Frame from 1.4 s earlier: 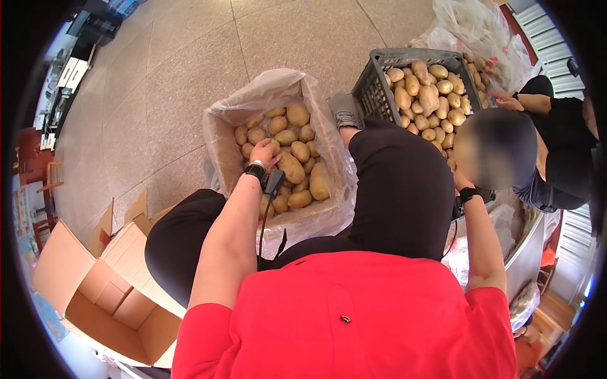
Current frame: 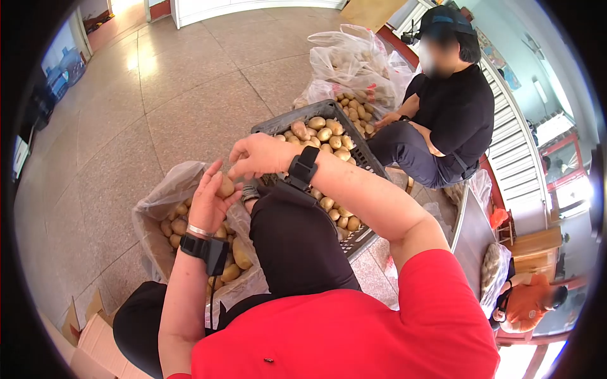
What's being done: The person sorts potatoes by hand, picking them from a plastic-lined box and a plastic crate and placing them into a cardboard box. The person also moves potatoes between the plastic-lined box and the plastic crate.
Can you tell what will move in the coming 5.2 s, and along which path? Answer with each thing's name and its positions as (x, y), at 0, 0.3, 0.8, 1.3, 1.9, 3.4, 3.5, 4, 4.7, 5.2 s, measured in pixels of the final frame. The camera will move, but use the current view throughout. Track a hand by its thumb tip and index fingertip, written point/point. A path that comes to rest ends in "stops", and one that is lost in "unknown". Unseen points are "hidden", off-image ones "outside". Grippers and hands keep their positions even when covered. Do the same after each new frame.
small brown oval potato: (225, 187) (194, 211) (197, 232) hidden hidden hidden hidden hidden hidden hidden
yellowish oval potato: hidden hidden hidden hidden (306, 158) (202, 283) (204, 285) hidden hidden hidden
left hand: (218, 174)/(223, 161) (203, 210)/(201, 206) (200, 236)/(194, 227) (207, 230)/(202, 225) (220, 185)/(221, 179) (196, 274)/(183, 264) (197, 275)/(185, 265) (190, 267)/(186, 266) (190, 272)/(187, 268) (215, 282)/(193, 273)
right hand: (234, 175)/(236, 164) (304, 167)/(311, 163) (349, 203)/(353, 203) (341, 214)/(347, 204) (305, 167)/(304, 151) (337, 233)/(339, 231) (338, 233)/(340, 231) (336, 232)/(342, 234) stops

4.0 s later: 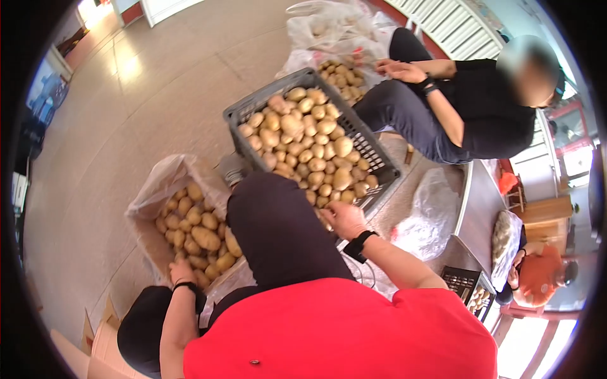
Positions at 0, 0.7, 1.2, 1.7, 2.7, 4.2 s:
left hand: (186, 262)/(182, 261) (186, 266)/(183, 263) (208, 274)/(188, 267) (197, 276)/(181, 257) (195, 275)/(192, 275) (200, 257)/(191, 248)
right hand: (323, 212)/(332, 212) (324, 214)/(331, 213) (325, 214)/(334, 212) (325, 214)/(334, 213) (326, 214)/(332, 213) (326, 193)/(332, 184)

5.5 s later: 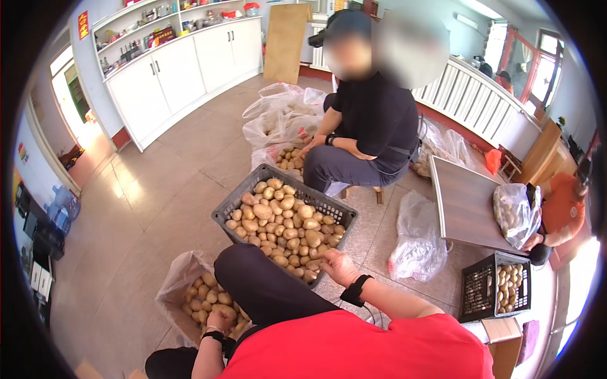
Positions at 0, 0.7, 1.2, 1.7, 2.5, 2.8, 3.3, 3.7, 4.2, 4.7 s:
right hand: (322, 265)/(320, 256) (359, 209)/(374, 178) (358, 117)/(389, 81) (291, 175)/(293, 158) (311, 247)/(309, 234) (309, 240)/(307, 229) (301, 248)/(305, 233) (307, 246)/(308, 243) (306, 242)/(303, 237) (304, 236)/(307, 229)

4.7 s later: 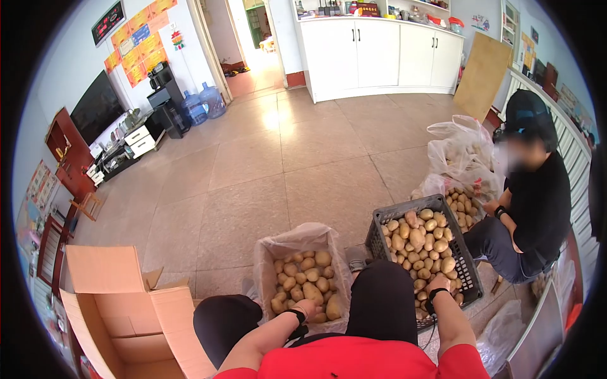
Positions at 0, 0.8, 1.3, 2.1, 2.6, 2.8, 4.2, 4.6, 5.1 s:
round yellow-brown potato: hidden (430, 247) (329, 261) (309, 289) hidden hidden hidden hidden hidden
left hand: (321, 310)/(317, 308) (331, 267)/(333, 265) (324, 246)/(342, 247) (321, 295)/(319, 295) (315, 297)/(316, 296) (320, 302)/(317, 296) (306, 278)/(303, 270) (304, 271)/(297, 267) (302, 256)/(297, 250)
right hand: (433, 284)/(438, 280) (428, 251)/(436, 240) (329, 271)/(332, 254) (424, 311)/(432, 300) (425, 308)/(430, 307) (425, 308)/(430, 306) stops

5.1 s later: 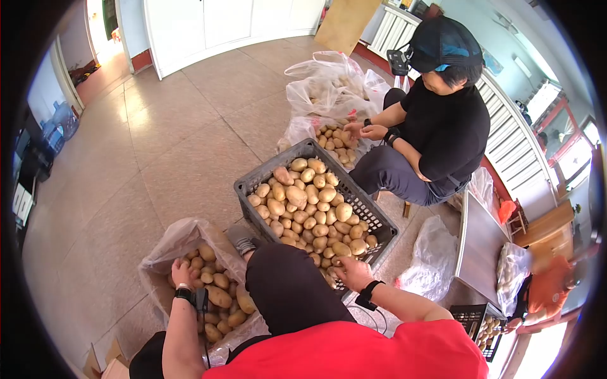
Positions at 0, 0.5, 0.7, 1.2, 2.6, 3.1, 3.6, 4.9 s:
left hand: (185, 263)/(178, 258) (157, 231)/(127, 210) (183, 252)/(163, 230) (194, 299)/(179, 290) (233, 313)/(228, 304) (233, 304)/(228, 294) (221, 274)/(221, 265) (218, 303)/(204, 295)
right hand: (335, 271)/(339, 262) (370, 195)/(403, 154) (334, 226)/(337, 200) (365, 228)/(381, 189) (339, 253)/(341, 253) (333, 254)/(333, 249) (320, 227)/(315, 222) (332, 242)/(333, 227)

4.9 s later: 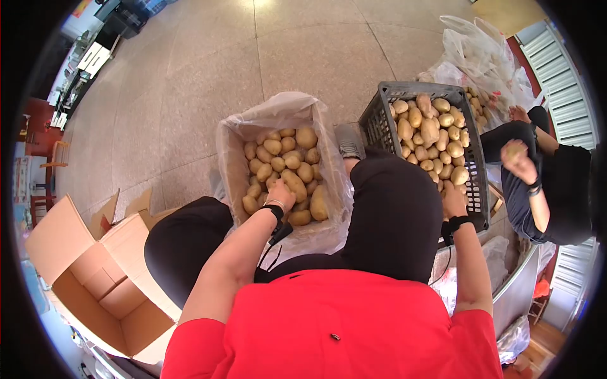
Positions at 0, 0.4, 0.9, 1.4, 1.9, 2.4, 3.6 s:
round golden potato: hidden hidden hidden hidden (433, 217) (432, 222) (316, 143)
left hand: (292, 194)/(281, 179) (301, 200)/(285, 184) (298, 215)/(299, 200) (295, 210)/(300, 202) (297, 205)/(296, 200) (299, 199)/(300, 194) (293, 116)/(329, 104)
right hand: (438, 197)/(446, 183) (438, 201)/(439, 201) (436, 219)/(438, 201) (437, 221)/(441, 209) (433, 221)/(439, 215) (434, 231)/(441, 228) (310, 167)/(329, 135)

